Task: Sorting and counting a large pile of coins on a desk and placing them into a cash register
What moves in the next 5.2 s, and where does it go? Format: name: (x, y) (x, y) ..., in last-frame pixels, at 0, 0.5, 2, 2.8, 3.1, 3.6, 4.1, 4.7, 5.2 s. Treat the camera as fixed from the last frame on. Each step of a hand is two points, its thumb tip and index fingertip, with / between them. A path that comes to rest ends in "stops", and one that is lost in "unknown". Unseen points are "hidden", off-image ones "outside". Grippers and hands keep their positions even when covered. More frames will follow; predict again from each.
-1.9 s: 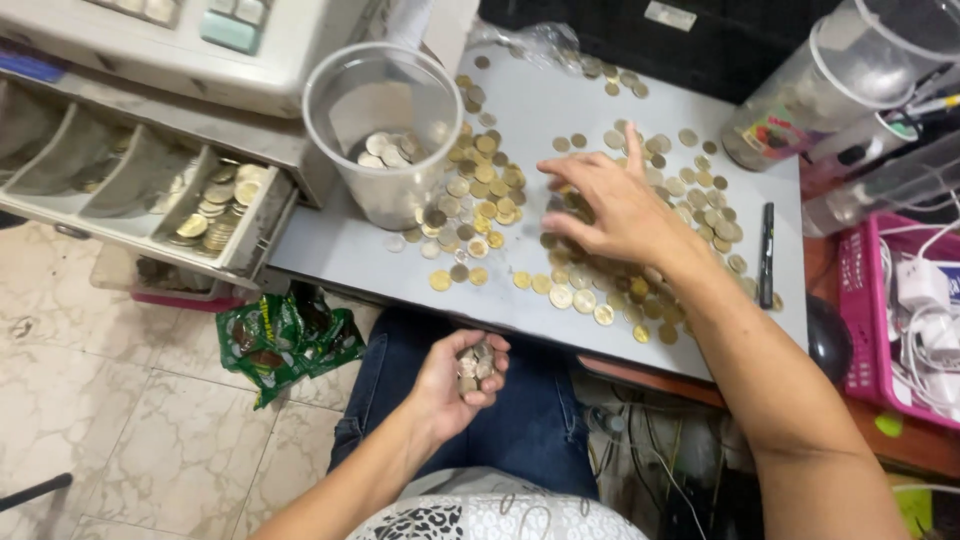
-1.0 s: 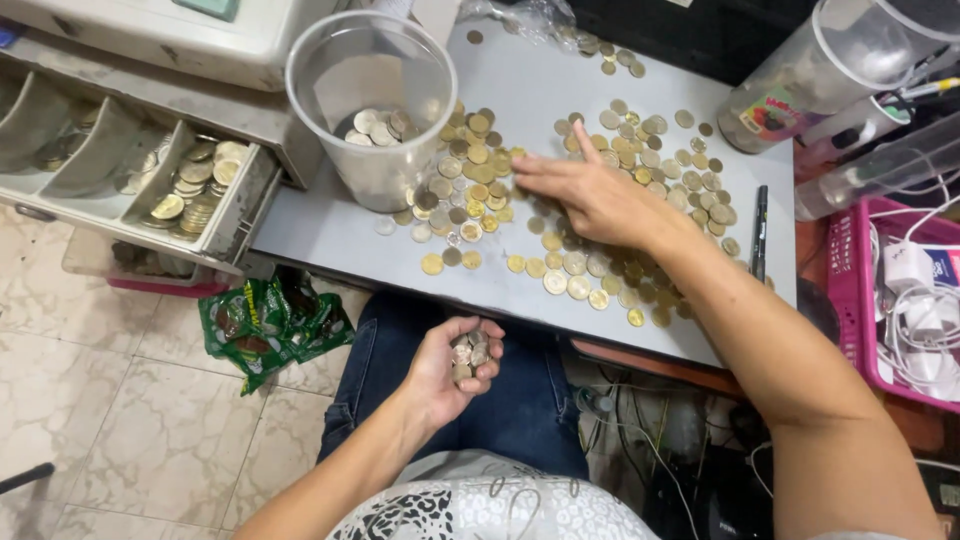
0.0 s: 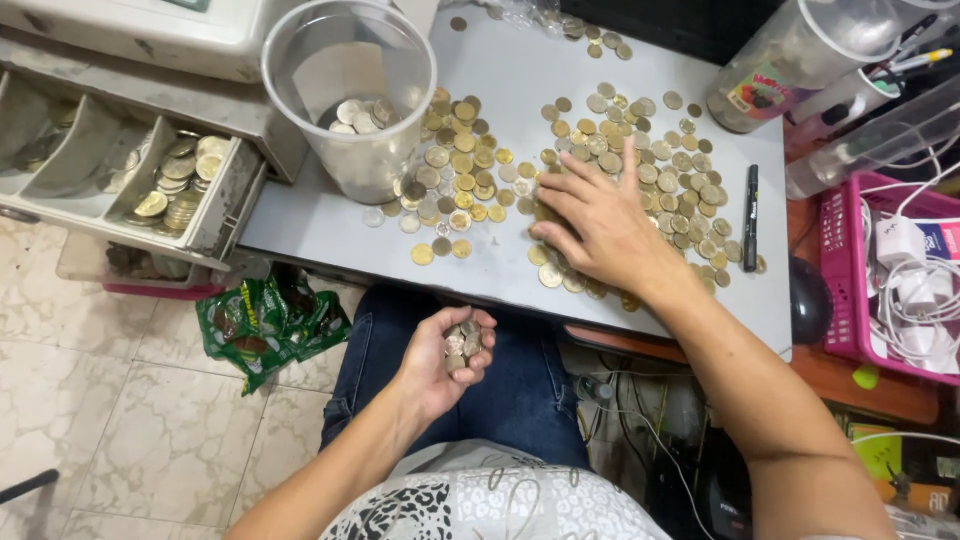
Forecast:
handful of silver coins: (462, 343) (463, 343) (461, 345) (448, 348) (450, 346) (441, 347) (442, 347) (448, 350) (455, 353)
crumpled clear plastic bag: (525, 10) (525, 10) (525, 10) (524, 8) (511, 53) (486, 14) (512, 2) stops
pile of gold and silver coins: (638, 192) (639, 191) (625, 206) (625, 206) (625, 206) (625, 206) (622, 203) (609, 204) (631, 220)
left hand: (468, 309)/(489, 319) (469, 307)/(489, 317) (469, 310)/(488, 317) (456, 317)/(472, 325) (457, 316)/(473, 324) (448, 318)/(462, 325) (451, 317)/(466, 326) (456, 319)/(471, 328) (464, 319)/(480, 329)
right hand: (527, 229)/(536, 197) (515, 238)/(531, 207) (485, 347)/(461, 309) (529, 62)/(557, 21) (515, 132)/(518, 86) (497, 45)/(477, 20) (506, 113)/(494, 99) (559, 82)/(549, 67) (505, 143)/(497, 130)

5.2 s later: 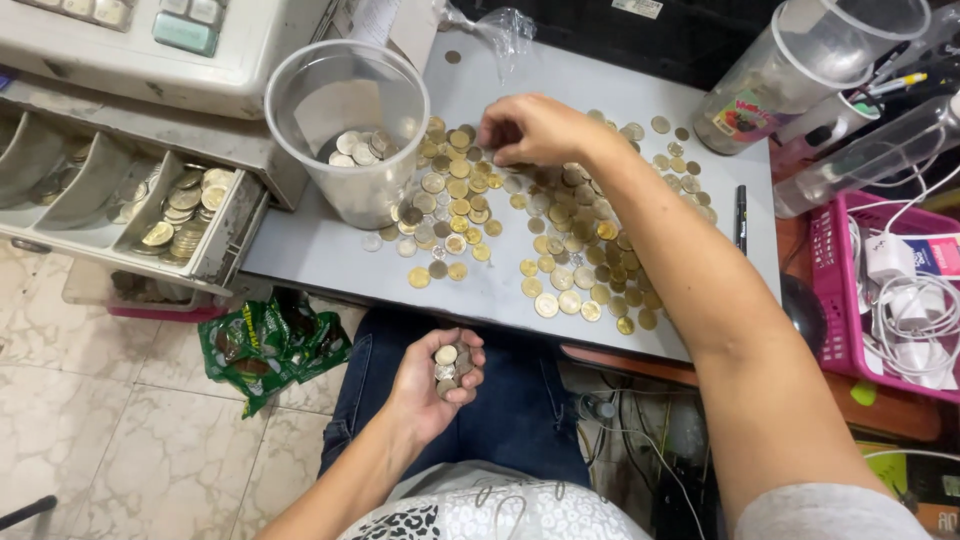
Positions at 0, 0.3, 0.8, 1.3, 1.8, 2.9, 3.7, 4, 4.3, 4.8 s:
handful of silver coins: (450, 368) (451, 366) (463, 371) (460, 368) (468, 376) (472, 374) (480, 375) (466, 376) (473, 372) (465, 370)
pile of gold and silver coins: (585, 233) (585, 233) (585, 233) (585, 233) (585, 233) (585, 233) (585, 233) (626, 221) (641, 216) (607, 221)
left hand: (458, 334)/(474, 343) (460, 333)/(476, 342) (472, 335)/(492, 345) (469, 332)/(489, 342) (478, 330)/(496, 343) (481, 338)/(499, 349) (490, 341)/(506, 354) (478, 342)/(493, 354) (482, 340)/(498, 351) (474, 337)/(490, 347)
right hand: (496, 163)/(487, 151) (507, 171)/(501, 159) (512, 195)/(506, 175) (511, 191)/(504, 172) (474, 374)/(467, 355) (580, 218)/(570, 201) (516, 306)/(503, 292) (565, 199)/(584, 152) (552, 193)/(536, 177) (495, 142)/(507, 120)

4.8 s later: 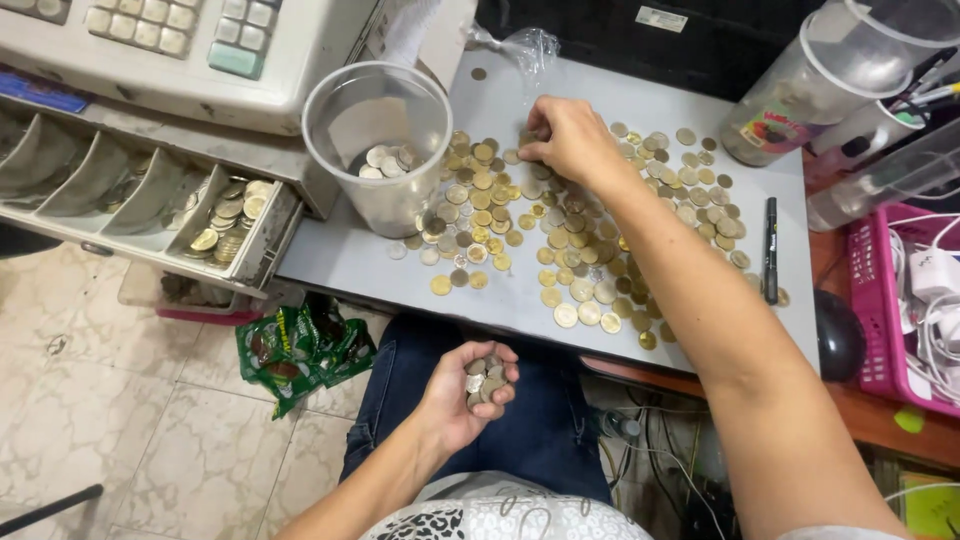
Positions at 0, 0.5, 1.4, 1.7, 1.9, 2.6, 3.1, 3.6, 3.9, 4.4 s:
pile of gold and silver coins: (607, 240) (607, 240) (607, 240) (607, 240) (607, 240) (638, 227) (677, 217) (639, 226) (653, 223) (650, 223)
left hand: (493, 347)/(508, 357) (488, 349)/(502, 359) (484, 344)/(507, 356) (492, 360)/(488, 370) (496, 352)/(510, 367) stops
right hand: (517, 157)/(530, 136) (552, 140)/(538, 126) (492, 358)/(472, 360) (496, 385)/(496, 376) (548, 318)/(539, 299) (608, 255)/(644, 199) (554, 292)/(564, 225) (650, 222)/(670, 175) (627, 244)/(616, 202) (691, 266)/(652, 236)

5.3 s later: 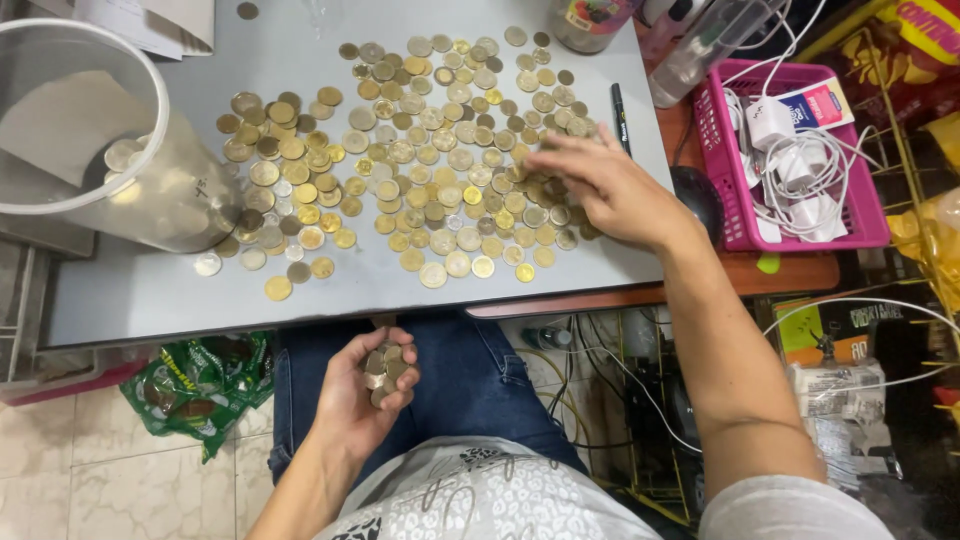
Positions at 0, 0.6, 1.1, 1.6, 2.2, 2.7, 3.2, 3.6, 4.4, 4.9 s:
handful of silver coins: (384, 374) (384, 372) (381, 372) (380, 372) (383, 343) (374, 364) (367, 368) (366, 366) (365, 362) (370, 359)
pile of gold and silver coins: (458, 158) (472, 154) (477, 153) (459, 154) (466, 137) (446, 149) (448, 157) (433, 144) (406, 139) (390, 147)
left hand: (385, 333)/(402, 340) (384, 334)/(403, 340) (381, 333)/(402, 341) (377, 335)/(396, 341) (377, 319)/(403, 321) (371, 330)/(391, 333) (363, 332)/(381, 337) (362, 330)/(381, 334) (360, 327)/(382, 328) (364, 322)/(387, 323)
right hand: (575, 179)/(523, 156) (621, 213)/(576, 192) (630, 196)/(599, 166) (558, 168)/(539, 129) (295, 244)/(237, 203) (338, 191)/(305, 168) (331, 159)/(316, 116) (265, 220)/(220, 163) (379, 245)/(352, 189) (379, 325)/(348, 267)

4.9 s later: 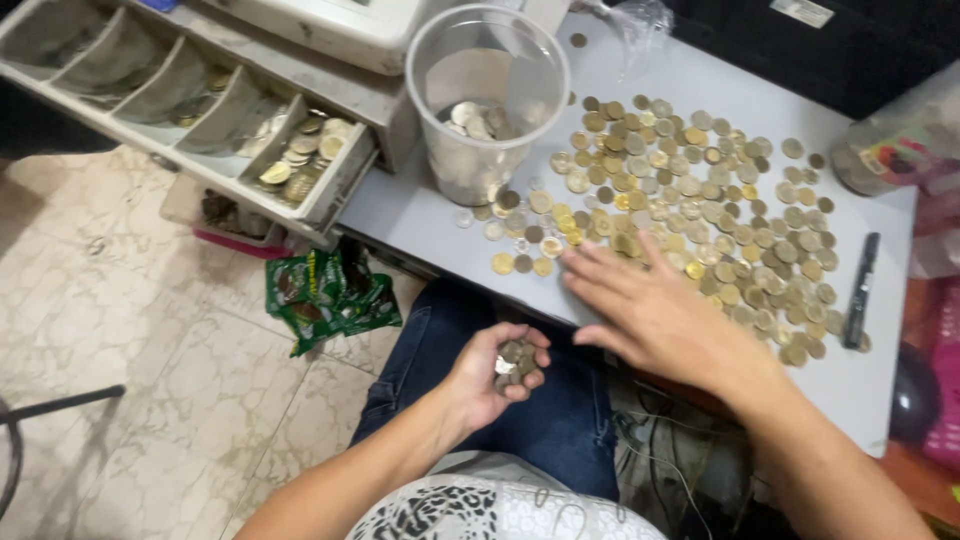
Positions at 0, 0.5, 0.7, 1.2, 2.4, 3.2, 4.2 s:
pile of gold and silver coins: (682, 210) (695, 212) (686, 216) (696, 219) (714, 222) (702, 215) (694, 221)
left hand: (524, 329)/(542, 340) (522, 338)/(536, 350) (512, 336)/(524, 348) (518, 338)/(533, 348) (521, 338)/(533, 352) (519, 336)/(530, 347) (505, 330)/(518, 342)
right hand: (569, 345)/(562, 283) (616, 285)/(625, 213) (659, 282)/(676, 209) (649, 368)/(672, 271) (746, 346)/(827, 290) (677, 343)/(719, 252) (652, 253)/(652, 183)

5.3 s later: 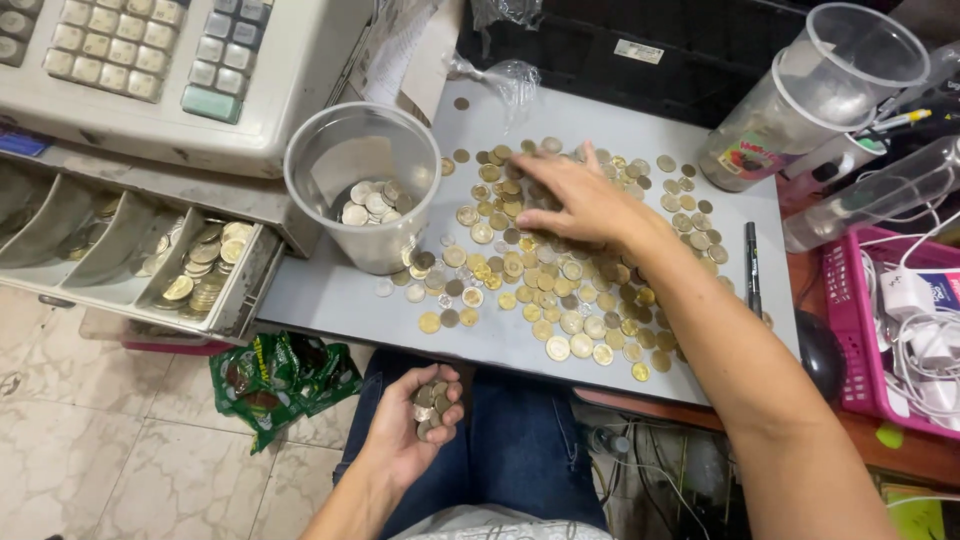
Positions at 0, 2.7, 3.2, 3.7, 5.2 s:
left hand: (438, 369)/(449, 378) (239, 278)/(216, 222) (125, 273)/(123, 292) unknown

